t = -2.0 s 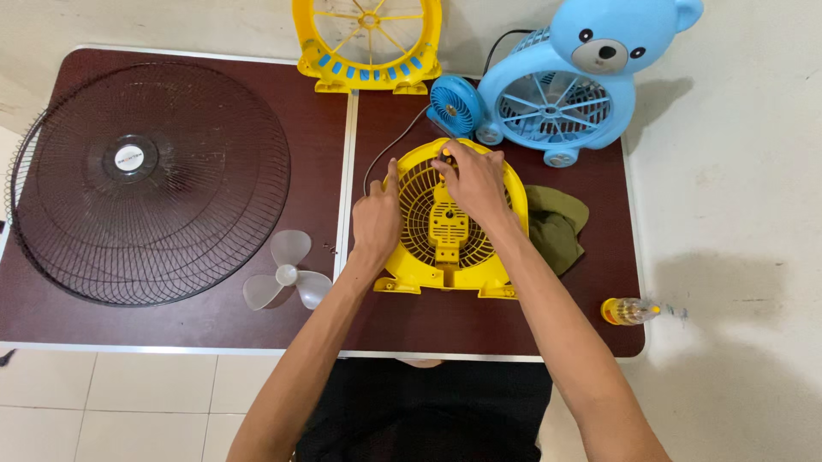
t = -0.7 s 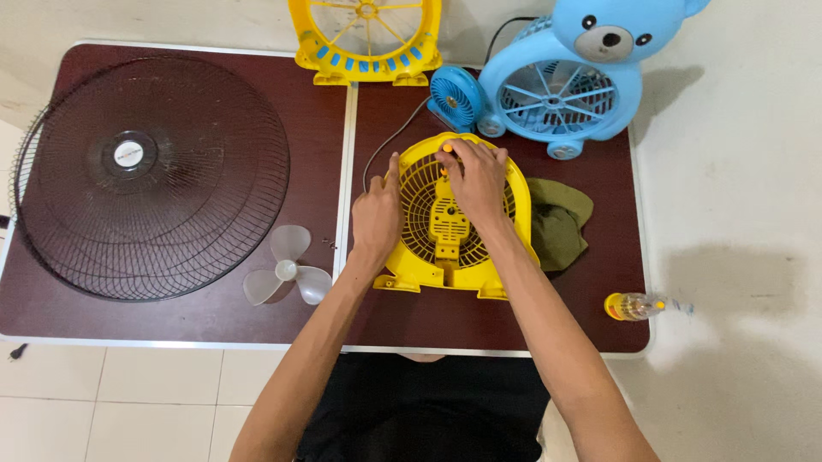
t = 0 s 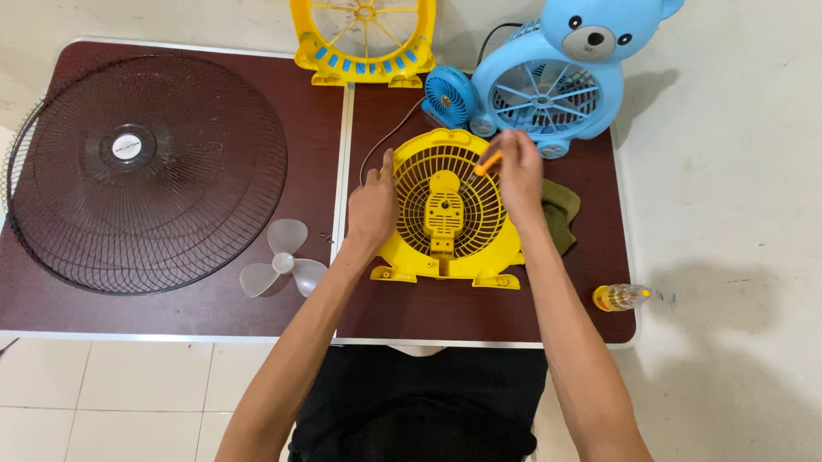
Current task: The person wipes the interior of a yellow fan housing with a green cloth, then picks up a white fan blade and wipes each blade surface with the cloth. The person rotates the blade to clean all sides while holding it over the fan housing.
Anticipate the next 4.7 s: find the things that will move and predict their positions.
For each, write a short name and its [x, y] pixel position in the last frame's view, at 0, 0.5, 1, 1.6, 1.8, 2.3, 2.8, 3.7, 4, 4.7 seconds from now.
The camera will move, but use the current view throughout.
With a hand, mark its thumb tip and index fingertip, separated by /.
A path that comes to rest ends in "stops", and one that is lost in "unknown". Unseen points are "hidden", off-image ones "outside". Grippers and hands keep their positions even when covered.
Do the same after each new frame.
orange-handled screwdriver: [485, 166] [529, 188] [521, 183] [520, 188] [500, 183] [437, 166] [393, 182] [326, 206] [331, 199] [331, 199]
olive green cloth: [559, 214] [559, 214] [559, 214] [559, 214] [559, 214] [559, 214] [559, 214] [559, 214] [559, 214] [530, 206]
left hand: [386, 193]/[385, 147] [393, 198]/[377, 157] [391, 204]/[379, 157] [390, 193]/[378, 152] [393, 187]/[374, 150] [313, 175]/[315, 156] [277, 199]/[278, 183] [310, 191]/[314, 173] [385, 182]/[394, 162] [494, 202]/[505, 183]
right hand: [507, 134]/[492, 150] [510, 177]/[530, 164] [509, 182]/[514, 174] [508, 181]/[512, 172] [523, 179]/[534, 150] [416, 170]/[433, 146] [328, 201]/[331, 186] [344, 185]/[350, 162] [430, 182]/[432, 156] [513, 237]/[535, 189]

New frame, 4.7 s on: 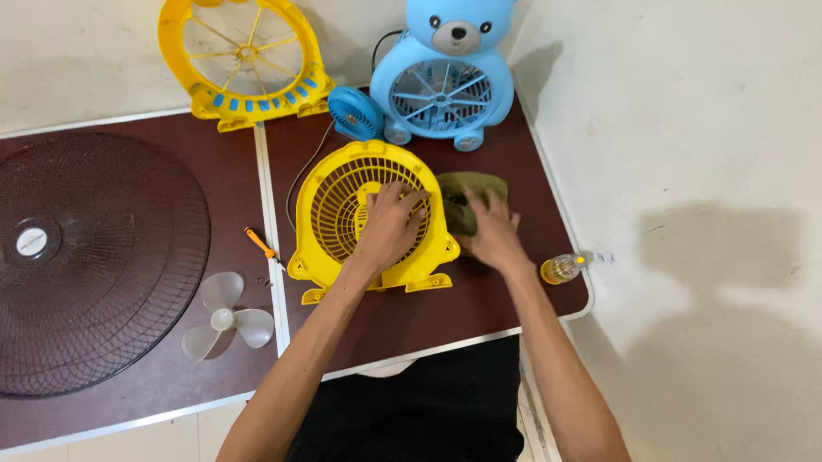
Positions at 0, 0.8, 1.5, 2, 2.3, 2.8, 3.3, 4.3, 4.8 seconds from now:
olive green cloth: [470, 208] [393, 201] [389, 211] [398, 229] [396, 218] [396, 223] [394, 234] [393, 232] [394, 209]
left hand: [421, 215]/[428, 195] [322, 215]/[321, 188] [313, 218]/[312, 180] [314, 219]/[314, 181] [315, 219]/[315, 182] [313, 217]/[313, 181] [314, 220]/[313, 183] stops
right hand: [457, 242]/[469, 191] [396, 221]/[395, 186] [382, 233]/[385, 205] [390, 242]/[388, 228] [389, 226]/[388, 210] [388, 231]/[388, 214] [385, 249]/[382, 236] [378, 244]/[381, 237] [385, 217]/[382, 203]

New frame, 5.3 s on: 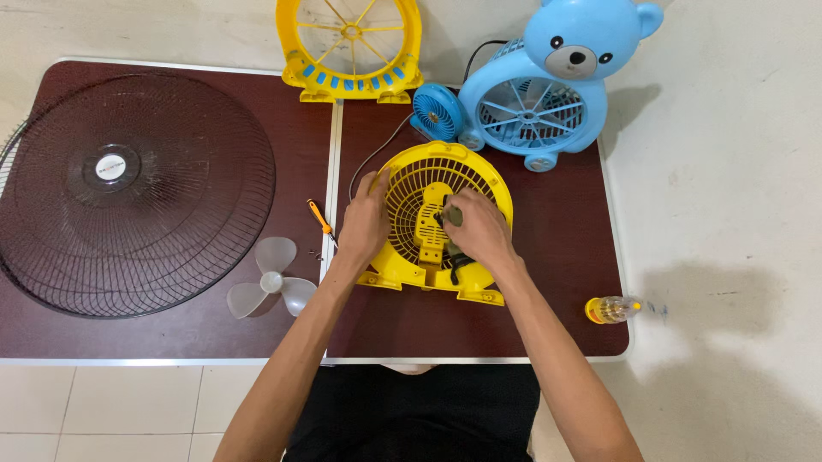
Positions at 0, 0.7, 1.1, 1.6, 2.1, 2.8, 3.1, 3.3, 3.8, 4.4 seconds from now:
olive green cloth: [453, 217] [447, 229] [451, 227] [449, 230] [452, 226] [451, 228] [454, 224] [453, 215] [448, 204] [434, 237]
right hand: [448, 226]/[450, 218] [438, 248]/[429, 229] [444, 259]/[426, 229] [445, 260]/[433, 234] [453, 238]/[453, 209] [435, 256]/[434, 241] [445, 235]/[451, 219] [449, 220]/[453, 204] [440, 212]/[442, 201] [430, 251]/[427, 236]

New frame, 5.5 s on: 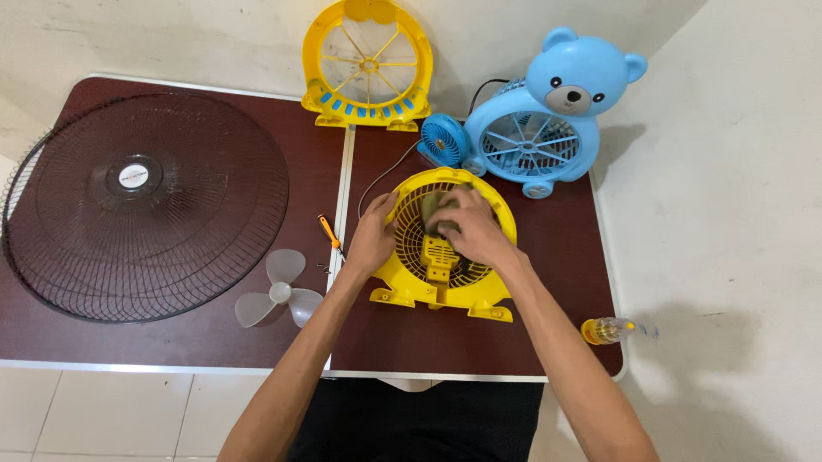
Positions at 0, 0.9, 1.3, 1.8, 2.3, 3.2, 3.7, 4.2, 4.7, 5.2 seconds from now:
olive green cloth: [441, 210] [445, 209] [463, 218] [454, 221] stops
right hand: [441, 235]/[432, 229] [451, 221]/[447, 223] [459, 226]/[462, 221] [459, 229]/[452, 224] [463, 237]/[443, 220] [462, 233]/[445, 221] [463, 233]/[443, 218] [461, 225]/[461, 223] [459, 227]/[456, 220] [458, 226]/[455, 218]

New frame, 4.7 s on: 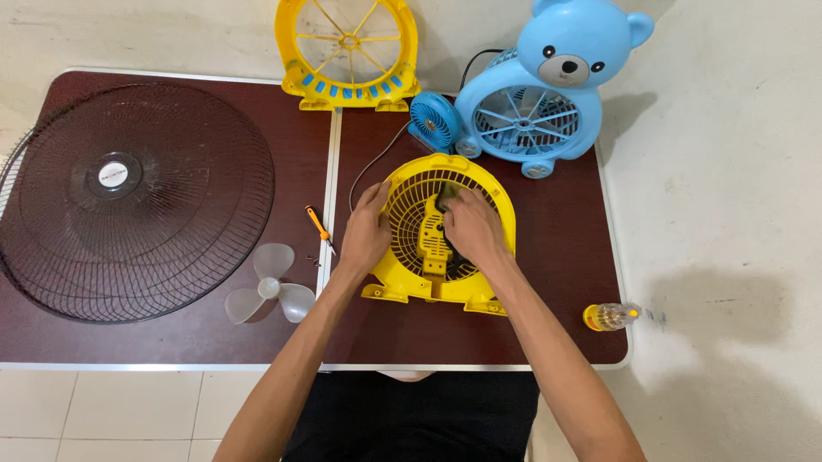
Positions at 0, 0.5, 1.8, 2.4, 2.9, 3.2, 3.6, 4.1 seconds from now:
olive green cloth: [448, 200] [446, 203] [450, 228] [444, 244] [453, 233] [451, 227] [450, 234] [441, 236]
right hand: [450, 214]/[448, 207] [449, 213]/[447, 205] [446, 227]/[452, 220] [438, 251]/[443, 246] [450, 228]/[457, 221] [443, 220]/[436, 213] [445, 237]/[449, 222] [424, 248]/[423, 238]

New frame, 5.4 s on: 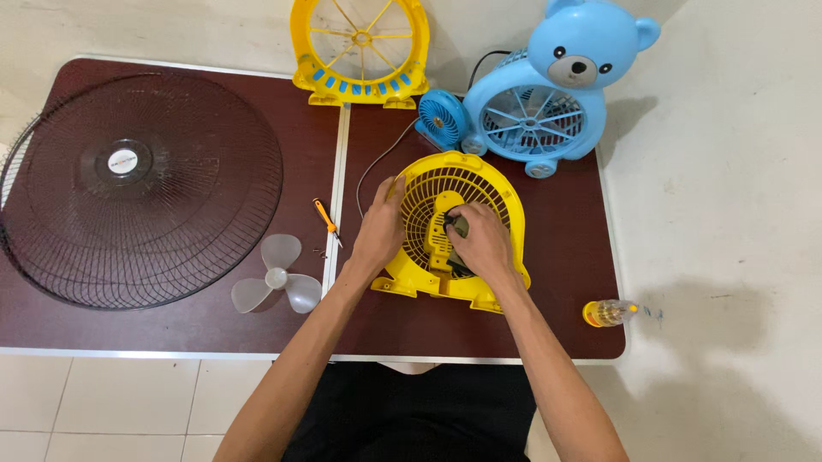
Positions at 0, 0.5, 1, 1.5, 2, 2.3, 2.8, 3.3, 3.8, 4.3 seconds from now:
olive green cloth: [460, 231] [459, 229] [489, 223] [569, 224] [557, 226] stops
left hand: [392, 216]/[399, 175] [394, 216]/[404, 172] [395, 207]/[402, 173] [447, 228]/[445, 214] [447, 223]/[448, 220] [432, 218]/[444, 203] [395, 211]/[397, 176] stops
right hand: [449, 229]/[453, 218] [449, 233]/[454, 219] [483, 202]/[488, 194] [571, 195]/[582, 186] [518, 216]/[524, 198] [476, 231]/[474, 212] [457, 225]/[456, 223] [447, 228]/[450, 225] [441, 222]/[457, 212] [448, 222]/[453, 215]

